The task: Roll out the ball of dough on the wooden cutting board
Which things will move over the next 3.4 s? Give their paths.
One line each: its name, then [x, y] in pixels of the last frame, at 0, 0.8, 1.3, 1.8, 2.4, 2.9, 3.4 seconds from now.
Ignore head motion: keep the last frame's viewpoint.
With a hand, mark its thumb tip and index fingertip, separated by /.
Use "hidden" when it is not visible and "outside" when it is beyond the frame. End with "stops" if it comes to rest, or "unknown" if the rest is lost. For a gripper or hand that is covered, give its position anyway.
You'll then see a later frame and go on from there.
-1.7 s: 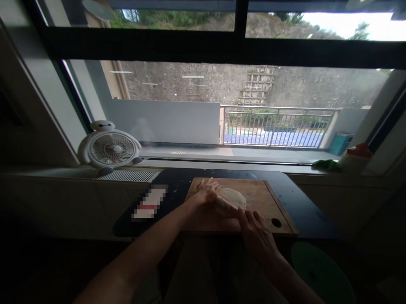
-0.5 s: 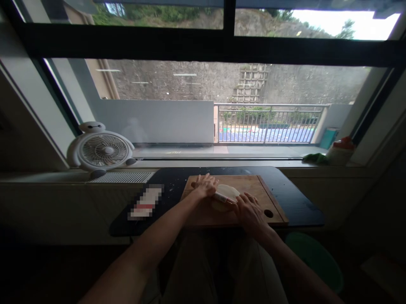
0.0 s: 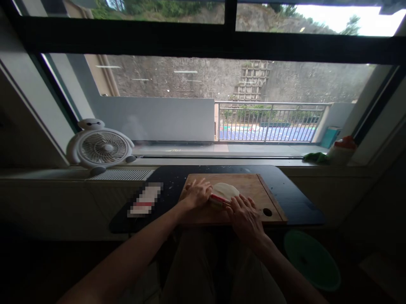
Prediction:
wooden rolling pin with red label: [219, 201] [217, 196] [217, 192] [216, 203] [216, 191] [213, 201] [217, 187]
left hand: [212, 188]/[213, 186] [215, 188]/[213, 187] [216, 182]/[213, 181] [215, 201]/[213, 193] [217, 177]/[212, 173] [213, 205]/[212, 192] [213, 184]/[210, 183]
right hand: [230, 208]/[231, 200] [234, 190]/[236, 191] [233, 184]/[235, 186] [237, 199]/[239, 193] unknown

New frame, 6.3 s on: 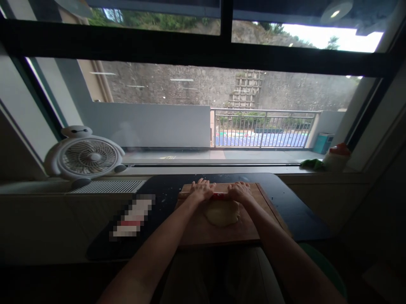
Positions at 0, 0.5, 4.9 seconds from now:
wooden rolling pin with red label: [213, 196] [212, 210] [244, 228]
left hand: [215, 184]/[212, 185] [214, 210]/[212, 202] [245, 203]/[245, 197]
right hand: [230, 186]/[231, 191] [234, 208]/[233, 201] [256, 272]/[253, 245]

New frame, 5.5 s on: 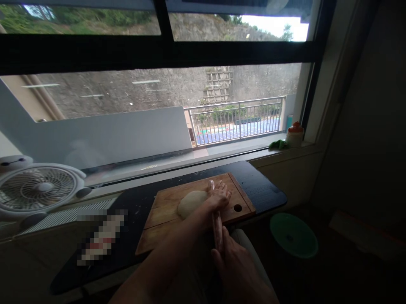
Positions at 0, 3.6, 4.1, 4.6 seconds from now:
wooden rolling pin with red label: [216, 220] [217, 193] [217, 188] [215, 190]
right hand: [216, 251]/[219, 227] [234, 199]/[233, 194] [223, 185]/[226, 183] [221, 194]/[220, 187]

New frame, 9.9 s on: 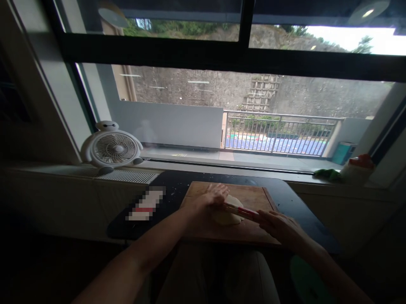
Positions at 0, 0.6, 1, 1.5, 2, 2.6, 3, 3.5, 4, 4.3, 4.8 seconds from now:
wooden rolling pin with red label: [245, 214] [244, 211] [244, 211] [246, 215] [241, 208] [242, 210] [242, 214] [241, 213] [241, 211] [242, 218] [239, 204]
right hand: [263, 223]/[256, 212] [264, 214]/[258, 208] [261, 210]/[257, 208] [263, 202]/[262, 206] [251, 200]/[250, 203] [251, 197]/[250, 196] [252, 201]/[251, 198] [250, 199]/[248, 195] unknown

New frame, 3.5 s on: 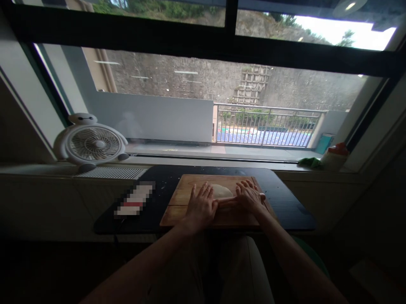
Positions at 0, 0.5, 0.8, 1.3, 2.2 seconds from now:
wooden rolling pin with red label: [230, 201] [230, 200] [230, 205] [229, 193] [229, 191]
left hand: [217, 201]/[216, 189] [214, 194]/[213, 188] [215, 206]/[214, 195] [213, 177]/[209, 181] [212, 177]/[209, 181]

